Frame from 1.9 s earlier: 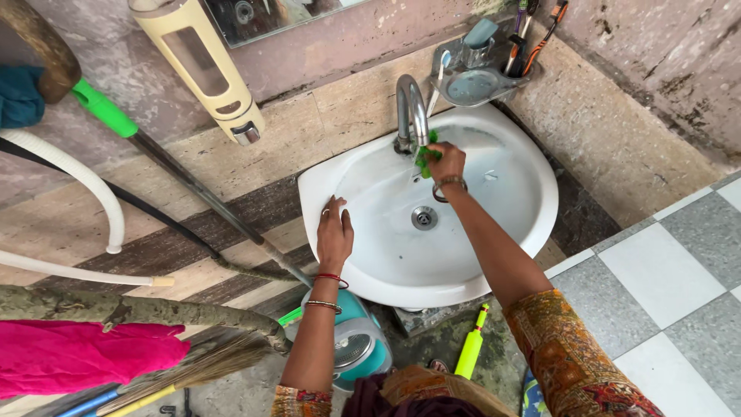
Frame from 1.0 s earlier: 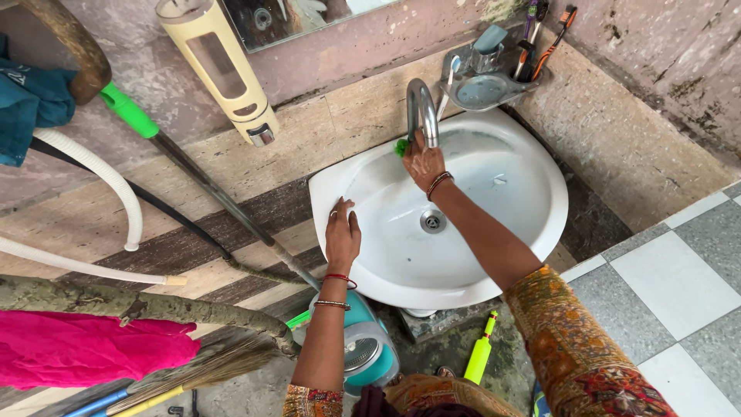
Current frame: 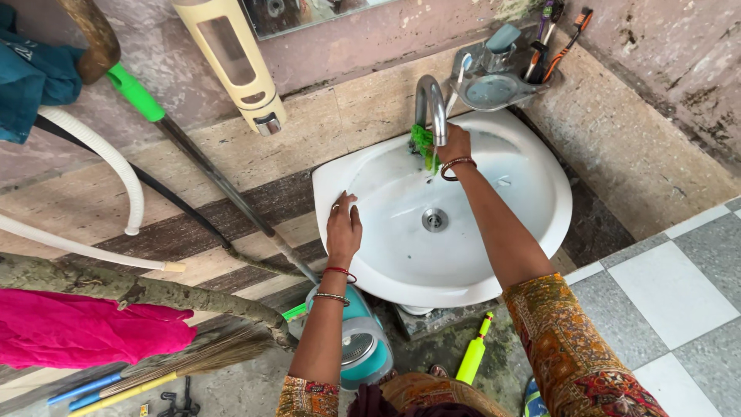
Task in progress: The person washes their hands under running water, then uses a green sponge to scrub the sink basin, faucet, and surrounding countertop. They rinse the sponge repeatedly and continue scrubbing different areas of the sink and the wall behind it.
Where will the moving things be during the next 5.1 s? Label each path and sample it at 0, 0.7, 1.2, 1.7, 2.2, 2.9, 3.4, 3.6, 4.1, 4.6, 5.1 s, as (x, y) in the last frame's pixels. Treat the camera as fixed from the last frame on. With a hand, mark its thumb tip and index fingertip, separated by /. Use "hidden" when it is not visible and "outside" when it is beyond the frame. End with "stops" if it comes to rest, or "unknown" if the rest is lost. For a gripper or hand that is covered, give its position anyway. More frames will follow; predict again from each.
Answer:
green scrubbing sponge: (423, 142) (406, 141) (409, 133) (423, 128) (424, 94) (464, 87) (499, 74) (471, 88) (490, 77) (470, 74) (476, 65)
white and blue toothbrush: (459, 82) (459, 82) (459, 82) (459, 82) (459, 82) (459, 82) (459, 82) (459, 82) (459, 82) (455, 101) (454, 103)
left hand: (354, 208)/(354, 198) (355, 207)/(355, 197) (356, 205)/(355, 194) (355, 207)/(356, 197) (356, 207)/(354, 194) (358, 207)/(357, 197) (375, 197)/(374, 184) (440, 173)/(447, 156) (472, 52)/(486, 29) (469, 66)/(474, 49) (468, 60)/(467, 53)
right hand: (425, 144)/(430, 132) (400, 156)/(399, 147) (412, 152)/(412, 147) (427, 143)/(417, 134) (422, 99)/(436, 91) (479, 82)/(486, 70) (499, 94)/(492, 82) (485, 89)/(476, 78) (485, 90)/(477, 80) (474, 76)/(473, 70) (477, 59)/(475, 51)

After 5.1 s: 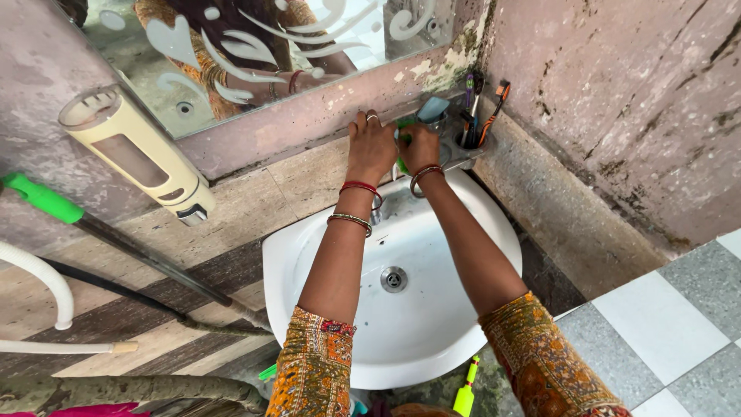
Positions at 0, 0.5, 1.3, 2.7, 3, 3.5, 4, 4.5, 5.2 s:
green scrubbing sponge: (403, 139) (403, 129) (400, 133) (408, 142) (389, 148) (420, 164) (411, 143) (420, 134) (445, 113)
left hand: (389, 139)/(390, 131) (387, 137)/(391, 131) (383, 146)/(383, 146) (383, 128)/(389, 126) (387, 121)/(390, 119) (393, 136)/(405, 130) (394, 142)/(395, 141) (404, 132)/(409, 129) (410, 127)/(419, 122)
right hand: (403, 133)/(400, 127) (407, 130)/(409, 114) (406, 145)/(401, 131) (406, 154)/(402, 145) (394, 159)/(389, 151) (426, 170)/(412, 163) (411, 159)/(408, 142) (424, 135)/(427, 128) (449, 109)/(463, 87)

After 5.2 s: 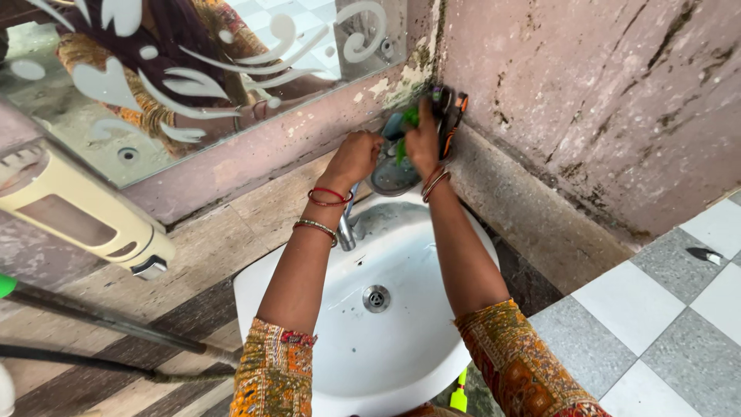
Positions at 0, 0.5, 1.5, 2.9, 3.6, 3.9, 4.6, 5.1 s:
green scrubbing sponge: (406, 130) (405, 138) (409, 145) (407, 169) (428, 133) (430, 131) (466, 163) (455, 156)
bunch of orange, black and purple toothbrushes: (449, 118) (449, 118) (449, 118) (449, 118) (449, 118) (449, 118) (461, 109) (436, 110)
left hand: (375, 148)/(383, 142) (374, 151)/(382, 144) (377, 152)/(382, 151) (377, 155)/(381, 157) (377, 149)/(383, 147) (375, 152)/(378, 153) (465, 138)/(441, 110) (440, 126)/(415, 106)
right hand: (411, 125)/(421, 104) (422, 126)/(420, 112) (415, 132)/(424, 132) (420, 185)/(404, 172) (422, 159)/(417, 149) (415, 157)/(417, 133) (460, 185)/(456, 165) (461, 149)/(460, 134)

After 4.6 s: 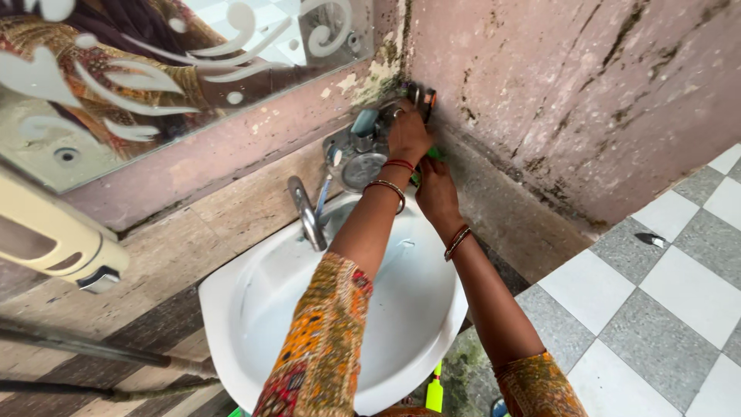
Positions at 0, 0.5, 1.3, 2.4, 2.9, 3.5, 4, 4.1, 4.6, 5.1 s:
green scrubbing sponge: (428, 158) (418, 152) (407, 157) (371, 169) (369, 163) (389, 143) (365, 148) (356, 161) (359, 167) (343, 168)
white and blue toothbrush: (326, 181) (326, 181) (326, 181) hidden (320, 190) (320, 184) (318, 182) (320, 185) (322, 186) (307, 191)
bunch of orange, black and purple toothbrushes: (420, 104) (395, 106) (385, 110) (394, 119) stops
left hand: (427, 132)/(402, 105) (402, 122)/(375, 102) (395, 130)/(368, 107) (360, 127)/(353, 106) (341, 145)/(353, 142) (310, 126)/(331, 132) (322, 136)/(333, 138) (321, 136)/(333, 138) (315, 142)/(325, 135) (232, 221)/(221, 209)
right hand: (424, 180)/(419, 160) (423, 144)/(421, 129) (401, 136)/(400, 131) (376, 180)/(366, 172) (355, 177)/(350, 168) (372, 166)/(366, 154) (370, 154)/(360, 145) (366, 159)/(355, 151) (358, 180)/(348, 168) (341, 177)/(325, 167)

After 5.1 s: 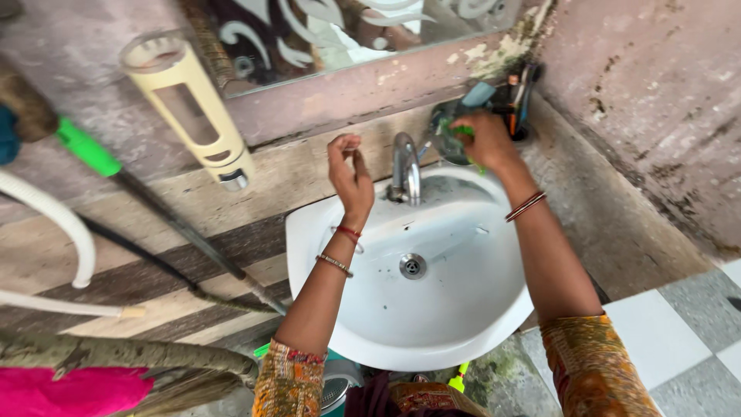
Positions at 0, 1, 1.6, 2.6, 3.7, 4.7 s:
green scrubbing sponge: (462, 133) (325, 122) (380, 114) (419, 68) (398, 90) (457, 76)
left hand: (356, 151)/(353, 136) (326, 194)/(321, 188) (368, 172)/(365, 164) (314, 177)/(305, 172) (336, 174)/(332, 169) (437, 122)/(430, 103)
right hand: (456, 142)/(444, 129) (306, 142)/(301, 130) (398, 122)/(385, 116) (408, 90)/(399, 86) (411, 110)/(393, 109) (457, 74)/(462, 65)

